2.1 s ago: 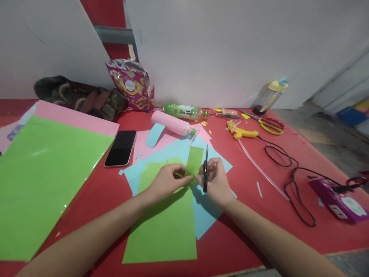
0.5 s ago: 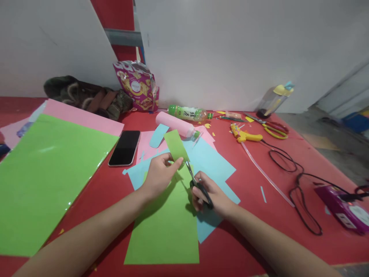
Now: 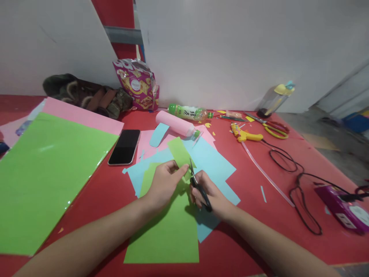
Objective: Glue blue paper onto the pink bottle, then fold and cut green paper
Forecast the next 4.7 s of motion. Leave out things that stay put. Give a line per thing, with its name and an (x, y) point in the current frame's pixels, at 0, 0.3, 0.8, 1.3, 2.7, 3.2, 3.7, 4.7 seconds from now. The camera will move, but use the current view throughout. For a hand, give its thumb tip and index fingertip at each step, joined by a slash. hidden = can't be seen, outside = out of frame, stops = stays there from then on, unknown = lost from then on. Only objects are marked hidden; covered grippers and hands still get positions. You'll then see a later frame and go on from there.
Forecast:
black-handled scissors: (195, 183) (195, 184) (195, 184) (194, 184) (195, 184) (194, 186) (192, 189) (190, 192)
left hand: (190, 165)/(188, 172) (189, 165)/(187, 170) (188, 165)/(188, 169) (188, 166)/(188, 169) (191, 168)/(191, 169) (187, 170)/(188, 173) (184, 171)/(185, 174) (180, 174)/(174, 181)
right hand: (193, 188)/(198, 187) (195, 190)/(198, 188) (195, 192)/(198, 190) (195, 192)/(198, 190) (197, 196)/(198, 192) (196, 198)/(199, 192) (194, 200)/(198, 194) (193, 205)/(195, 196)

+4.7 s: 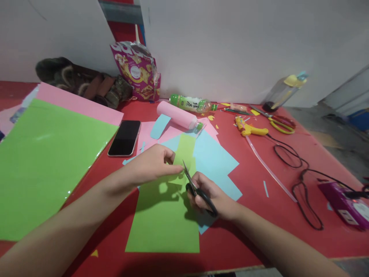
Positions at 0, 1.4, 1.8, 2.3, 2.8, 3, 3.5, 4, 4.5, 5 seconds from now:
black-handled scissors: (193, 186) (214, 169) (217, 168) (198, 178) (198, 178) (199, 177) (216, 168) (211, 170) (200, 179) (200, 180)
green paper strip: (184, 152) (200, 163) (203, 163) (189, 137) (191, 146) (195, 140) (203, 156) (199, 160) (186, 134) (194, 142)
left hand: (183, 168)/(176, 174) (198, 177)/(185, 181) (199, 173)/(187, 180) (184, 151)/(177, 160) (180, 152)/(181, 154) (181, 153)/(182, 157) (196, 168)/(189, 176) (196, 171)/(187, 178) (182, 148)/(181, 150) (187, 155)/(183, 161)
right hand: (197, 199)/(198, 190) (201, 176)/(217, 166) (202, 174)/(219, 165) (197, 183)/(202, 181) (196, 185)/(202, 181) (196, 182)/(202, 180) (202, 173)/(218, 166) (201, 176)/(216, 169) (200, 188)/(204, 181) (200, 188)/(203, 180)

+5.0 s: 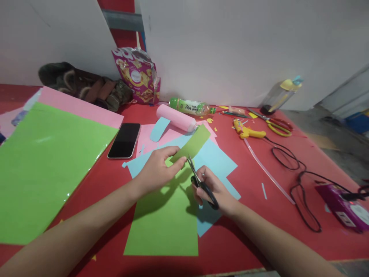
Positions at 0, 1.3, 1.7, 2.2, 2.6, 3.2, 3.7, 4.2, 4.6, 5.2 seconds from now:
black-handled scissors: (198, 182) (198, 181) (198, 180) (198, 182) (197, 183) (195, 184) (193, 184) (192, 186) (192, 185) (202, 182)
green paper strip: (192, 145) (196, 154) (196, 154) (196, 155) (196, 155) (195, 159) (195, 161) (194, 166) (186, 157) (189, 190)
left hand: (185, 157)/(182, 163) (189, 167)/(184, 175) (190, 167)/(186, 175) (189, 166)/(183, 175) (187, 168)/(186, 174) (183, 169)/(180, 177) (182, 170)/(176, 177) (178, 174)/(172, 181) (176, 166)/(167, 170) (178, 199)/(173, 190)
right hand: (198, 190)/(201, 182) (203, 190)/(200, 183) (202, 188)/(200, 184) (201, 190)/(201, 184) (201, 192)/(201, 186) (196, 193)/(200, 186) (194, 197)/(199, 187) (191, 197)/(197, 187) (191, 195)/(196, 187) (189, 195)/(205, 175)

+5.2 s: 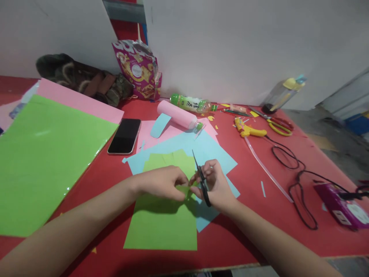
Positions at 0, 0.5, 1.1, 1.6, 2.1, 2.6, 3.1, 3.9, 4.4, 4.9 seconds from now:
black-handled scissors: (202, 179) (193, 184) (213, 168) (213, 168) (214, 171) (195, 177) (197, 176) (197, 177) (198, 177) (195, 179)
green paper strip: (190, 186) (186, 189) (198, 169) (198, 171) (191, 153) (191, 150) (197, 158) (198, 159) (193, 158) (185, 160)
left hand: (179, 195)/(174, 186) (181, 195)/(176, 192) (197, 174)/(190, 178) (196, 175)/(191, 182) (184, 153)/(180, 159) (182, 151)/(179, 158) (189, 160)/(185, 168) (190, 163)/(187, 173) (188, 164)/(184, 170) (181, 167)/(176, 173)
right hand: (190, 191)/(206, 172) (186, 199)/(197, 178) (199, 174)/(217, 164) (198, 175)/(216, 165) (202, 178)/(216, 169) (201, 185)/(201, 184) (203, 184)/(200, 183) (203, 187)/(201, 182) (204, 187)/(201, 183) (200, 188)/(201, 185)

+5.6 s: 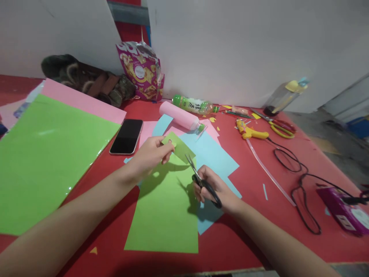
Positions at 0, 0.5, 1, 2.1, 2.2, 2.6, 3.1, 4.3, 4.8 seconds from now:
black-handled scissors: (199, 180) (207, 178) (211, 173) (196, 179) (196, 180) (199, 180) stops
green paper strip: (179, 148) (192, 194) (197, 188) (183, 156) (185, 157) (192, 164) stops
left hand: (176, 147)/(171, 154) (187, 188)/(182, 190) (195, 182)/(187, 185) (181, 152)/(177, 161) (183, 154)/(178, 162) (191, 163)/(187, 173) (193, 165)/(187, 176) stops
right hand: (202, 188)/(204, 181) (192, 188)/(207, 170) (196, 181)/(213, 166) (198, 186)/(199, 183) (198, 186)/(200, 183) (203, 187)/(201, 182) stops

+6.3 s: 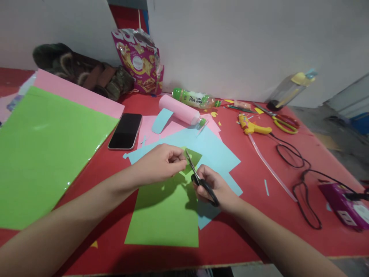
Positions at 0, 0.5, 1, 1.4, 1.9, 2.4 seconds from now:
black-handled scissors: (198, 179) (201, 170) (206, 171) (206, 170) (215, 165) (203, 173)
tiny green paper cutout: hidden (183, 164) (193, 186) (194, 178) (200, 174) (192, 157)
left hand: (185, 165)/(178, 171) (186, 164)/(180, 170) (190, 183)/(181, 188) (189, 181)/(185, 189) (198, 173)/(198, 182) (192, 158)/(190, 168)
right hand: (199, 188)/(203, 182) (203, 172)/(203, 173) (193, 185)/(206, 170) (195, 181)/(209, 170) (201, 170)/(217, 164) (209, 186)/(204, 176)

